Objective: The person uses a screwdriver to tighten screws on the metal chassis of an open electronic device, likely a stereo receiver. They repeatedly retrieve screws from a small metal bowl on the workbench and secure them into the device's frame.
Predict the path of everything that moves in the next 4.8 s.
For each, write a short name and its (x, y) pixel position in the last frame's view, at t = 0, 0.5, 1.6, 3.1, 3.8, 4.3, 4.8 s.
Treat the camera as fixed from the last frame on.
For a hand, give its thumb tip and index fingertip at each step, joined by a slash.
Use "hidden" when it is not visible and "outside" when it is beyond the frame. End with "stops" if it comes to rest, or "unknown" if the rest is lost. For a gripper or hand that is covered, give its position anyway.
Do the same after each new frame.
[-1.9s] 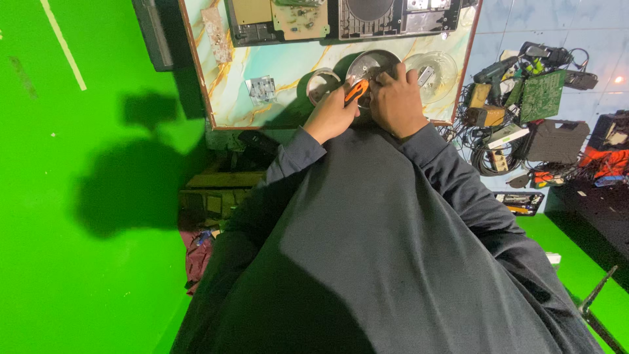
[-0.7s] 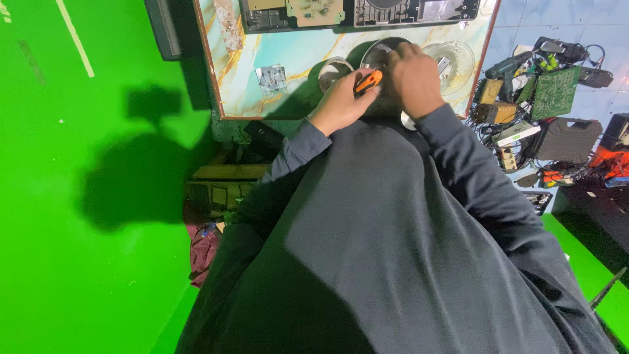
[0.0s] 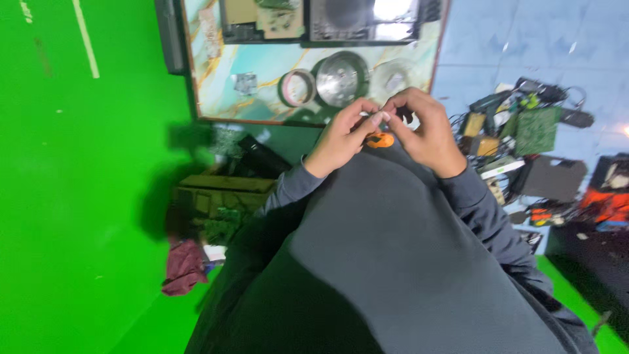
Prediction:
orange and black screwdriver: (377, 140) (532, 144) outside outside outside outside outside
small metal screw: (382, 112) (542, 123) outside outside outside outside outside
left hand: (379, 118)/(380, 117) (527, 116)/(527, 125) outside outside outside outside outside
right hand: (386, 115)/(389, 110) (563, 132)/(570, 124) outside outside outside outside outside

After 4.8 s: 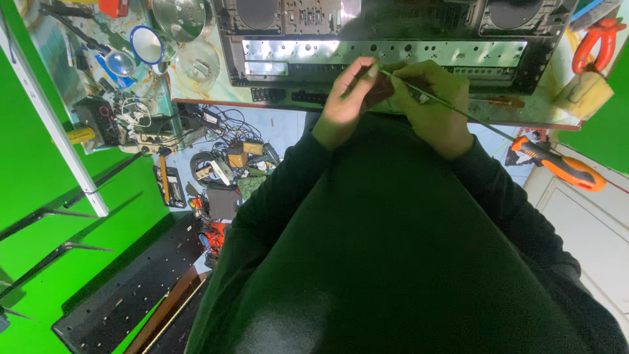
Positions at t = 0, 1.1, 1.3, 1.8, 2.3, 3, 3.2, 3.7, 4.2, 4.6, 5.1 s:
orange and black screwdriver: (539, 153) (465, 127) (441, 113) (424, 113) (405, 117) (380, 89) (368, 92) (337, 62) (331, 74) (335, 74) (342, 73)
small metal screw: (379, 70) (365, 61) (357, 50) hidden hidden hidden hidden hidden hidden hidden hidden
left hand: (371, 73)/(382, 69) (339, 75)/(346, 49) (343, 86)/(348, 48) (343, 82)/(349, 47) (342, 77)/(351, 47) (333, 72)/(337, 38) (350, 108)/(347, 64) (335, 66)/(346, 41) (340, 77)/(353, 56) (341, 85)/(363, 66) (350, 80)/(346, 56)
right hand: (395, 82)/(399, 73) (371, 66)/(375, 64) (361, 55)/(367, 56) (358, 56)/(361, 51) (353, 52)/(357, 44) (356, 58)/(358, 56) (345, 63)/(349, 50) (377, 78)/(377, 53) (332, 79)/(331, 58) (335, 98)/(321, 73) (353, 79)/(349, 56)

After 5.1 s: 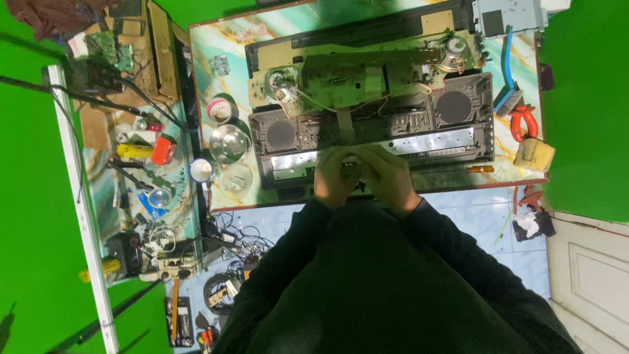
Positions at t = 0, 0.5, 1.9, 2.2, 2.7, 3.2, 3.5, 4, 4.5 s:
orange and black screwdriver: (351, 161) (359, 160) hidden (355, 150) (347, 159) (341, 162) (339, 160) stops
left hand: (356, 168)/(351, 152) (354, 168)/(358, 144) (357, 151)/(360, 136) (352, 156)/(355, 147) (346, 168)/(348, 148) (340, 168)/(351, 149) (342, 170)/(350, 146) (339, 168)/(348, 148) (336, 166)/(343, 144)
right hand: (360, 162)/(355, 147) (360, 164)/(354, 153) (359, 144)/(358, 134) (363, 152)/(350, 140) (346, 164)/(337, 147) (342, 167)/(335, 150) (340, 163)/(332, 147) stops

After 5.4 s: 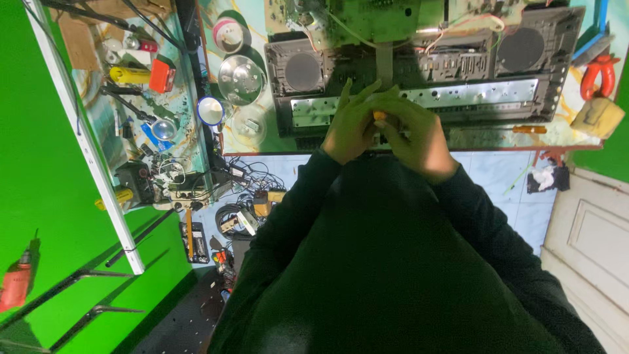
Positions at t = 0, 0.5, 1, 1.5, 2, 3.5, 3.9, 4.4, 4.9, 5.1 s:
orange and black screwdriver: (379, 116) (379, 112) (377, 112) (382, 112) (382, 108) (391, 109) (392, 110) (389, 116) (396, 114) (400, 115)
left hand: (377, 121)/(392, 97) (373, 124)/(391, 95) (379, 117)/(387, 98) (381, 117)/(392, 94) (386, 114)/(401, 94) (393, 115)/(407, 86) (393, 116)/(409, 90) (390, 123)/(405, 94) (395, 118)/(410, 89) (400, 118)/(415, 90)
right hand: (380, 125)/(377, 104) (378, 119)/(383, 98) (390, 114)/(382, 99) (389, 118)/(383, 98) (392, 112)/(385, 92) (403, 114)/(395, 99) (406, 112)/(397, 99) (395, 122)/(392, 110) (405, 118)/(399, 100) (413, 120)/(403, 100)

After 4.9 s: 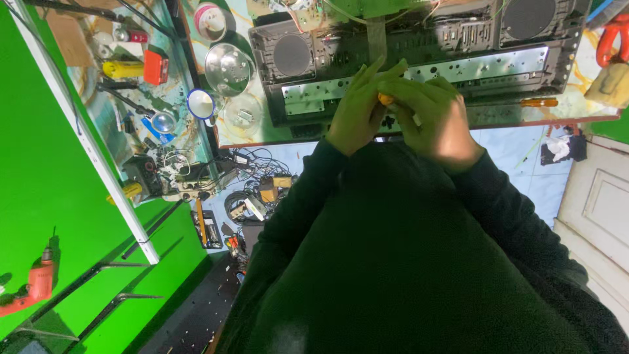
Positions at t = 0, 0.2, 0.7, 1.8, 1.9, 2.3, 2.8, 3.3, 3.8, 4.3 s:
orange and black screwdriver: (385, 98) (389, 99) (389, 97) (387, 100) (390, 105) (389, 103) (381, 139) (322, 228) (266, 294) (225, 284)
left hand: (386, 102)/(399, 70) (391, 101)/(404, 70) (391, 100)/(405, 72) (387, 103)/(403, 69) (389, 105)/(406, 69) (382, 113)/(385, 82) (395, 128)/(384, 122) (329, 222)/(333, 226) (270, 292)/(270, 286) (231, 281)/(230, 276)
right hand: (393, 103)/(385, 84) (402, 105)/(389, 84) (402, 104)/(393, 81) (399, 105)/(391, 90) (398, 109)/(393, 91) (398, 112)/(396, 93) (433, 117)/(429, 111) (368, 188)/(367, 186) (278, 254)/(276, 253) (231, 245)/(233, 243)

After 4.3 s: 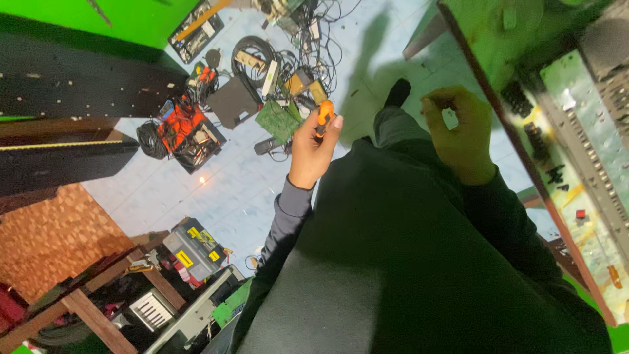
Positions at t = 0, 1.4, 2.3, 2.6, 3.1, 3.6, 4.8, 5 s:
orange and black screwdriver: (324, 116) outside outside outside outside outside outside outside
left hand: (337, 122)/(336, 115) outside outside outside outside outside outside outside
right hand: (428, 101)/(431, 101) outside outside outside outside outside/(550, 2) outside outside

